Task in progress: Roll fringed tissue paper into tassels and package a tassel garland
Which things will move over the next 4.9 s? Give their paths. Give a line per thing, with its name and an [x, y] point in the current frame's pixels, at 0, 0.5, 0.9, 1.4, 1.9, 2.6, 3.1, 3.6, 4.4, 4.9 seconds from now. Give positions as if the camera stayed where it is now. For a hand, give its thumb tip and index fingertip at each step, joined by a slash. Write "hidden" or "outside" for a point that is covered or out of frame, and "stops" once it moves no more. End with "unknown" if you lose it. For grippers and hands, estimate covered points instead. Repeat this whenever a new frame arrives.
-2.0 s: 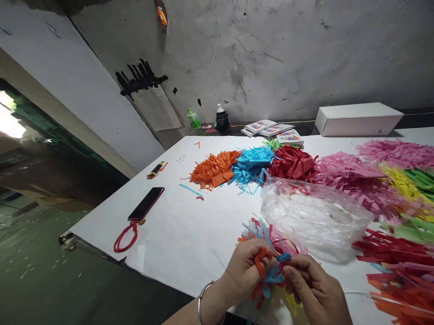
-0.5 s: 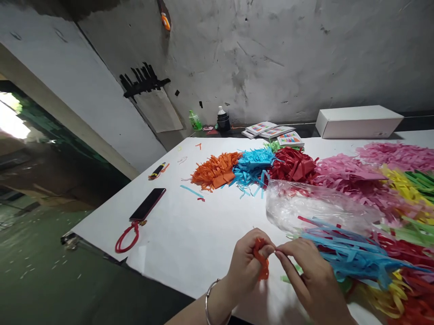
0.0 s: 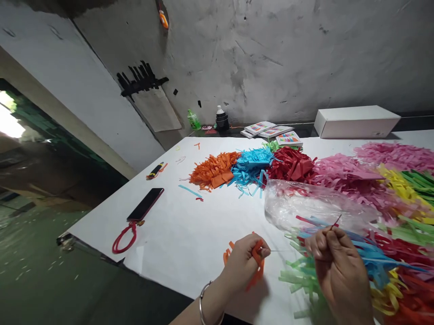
orange tissue tassel: [252, 262] [266, 269] [265, 275] [266, 277] [264, 277] [269, 281] [270, 282] [270, 282] [275, 283] [274, 276]
threading needle: [336, 222] [272, 240] [288, 244] [279, 256] [280, 254] [274, 258] [277, 263] [274, 261] [275, 257] hidden
white garland ribbon: [288, 252] [353, 265] [354, 266] [354, 272] [358, 273] [360, 277] [362, 283] [359, 283] [360, 284] [363, 281]
left hand: [267, 253]/[270, 256] [277, 271]/[282, 255] [269, 250]/[267, 250] [269, 249]/[267, 250] [267, 251]/[264, 251] [273, 264]/[271, 264] [273, 267]/[271, 268] [271, 263]/[270, 264] [277, 273]/[278, 275] [277, 264]/[281, 261]
right hand: [320, 234]/[319, 236] [280, 253]/[272, 252] [291, 258]/[286, 252] [284, 266]/[279, 266] [286, 268]/[281, 269] [282, 268]/[280, 276] [285, 272]/[280, 280] [286, 280]/[280, 279] [284, 271]/[279, 264] [289, 270]/[284, 271]

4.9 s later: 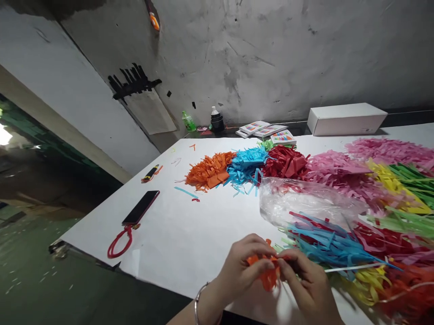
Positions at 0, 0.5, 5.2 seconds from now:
multicolored tassel garland: [356, 260] [382, 273] [341, 267]
orange tissue tassel: [267, 270] [315, 260] hidden
white garland ribbon: [349, 268] [245, 217] [251, 242]
left hand: [269, 258]/[273, 255] [223, 206]/[218, 206] [285, 275]/[283, 261]
right hand: [282, 263]/[277, 264] [353, 251]/[343, 245] [281, 272]/[282, 268]

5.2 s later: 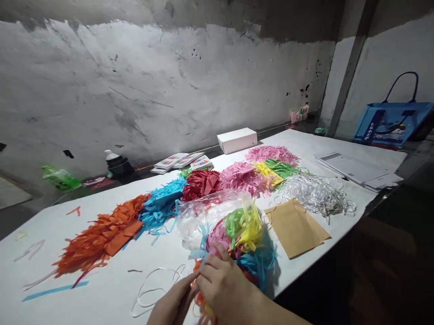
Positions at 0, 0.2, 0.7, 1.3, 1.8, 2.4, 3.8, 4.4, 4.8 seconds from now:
multicolored tassel garland: [239, 248] [212, 269] [194, 290] [150, 293] [141, 306] [143, 308] [138, 321] outside outside
white garland ribbon: [157, 287] [188, 282] [248, 271] [252, 249] [247, 240] [249, 250] [231, 237] [160, 294] [199, 280]
right hand: [194, 292]/[196, 288] [232, 266]/[220, 254] [246, 254]/[246, 259] [270, 230]/[266, 225] [199, 261]/[204, 257] [268, 210]/[268, 203] [145, 285]/[152, 280] [170, 289]/[185, 291] [222, 271]/[232, 279]

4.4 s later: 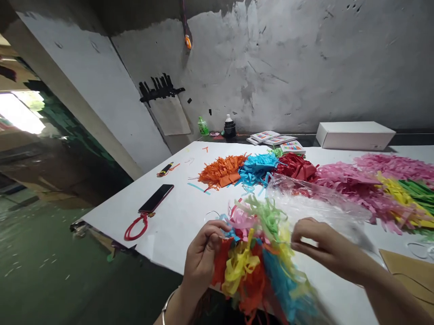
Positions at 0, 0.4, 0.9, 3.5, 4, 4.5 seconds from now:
multicolored tassel garland: [258, 262] [285, 291] [289, 300] [281, 268] [259, 259] [276, 275]
white garland ribbon: [288, 244] [341, 269] [374, 291] outside outside outside
left hand: [217, 237]/[218, 242] [236, 232]/[240, 242] [244, 235]/[242, 245] [325, 312]/[348, 312] [262, 230]/[268, 234] [311, 276]/[310, 286]
right hand: [296, 247]/[302, 258] [382, 288]/[380, 302] [396, 294]/[392, 305] unknown

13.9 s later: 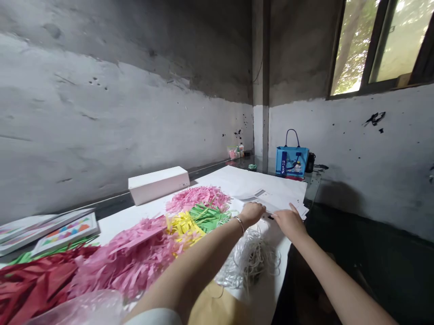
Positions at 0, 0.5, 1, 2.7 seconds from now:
tassel bunting package: [273, 202] outside hidden hidden
right hand: [273, 214]/[275, 207] outside unknown

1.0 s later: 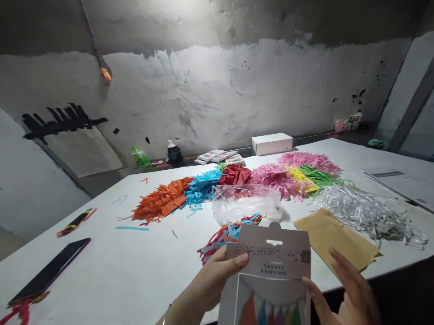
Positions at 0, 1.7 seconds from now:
tassel bunting package: [270, 280] [277, 261]
left hand: [250, 259]/[256, 250] [265, 241]/[270, 241]
right hand: [299, 275]/[306, 256] [326, 261]/[326, 246]

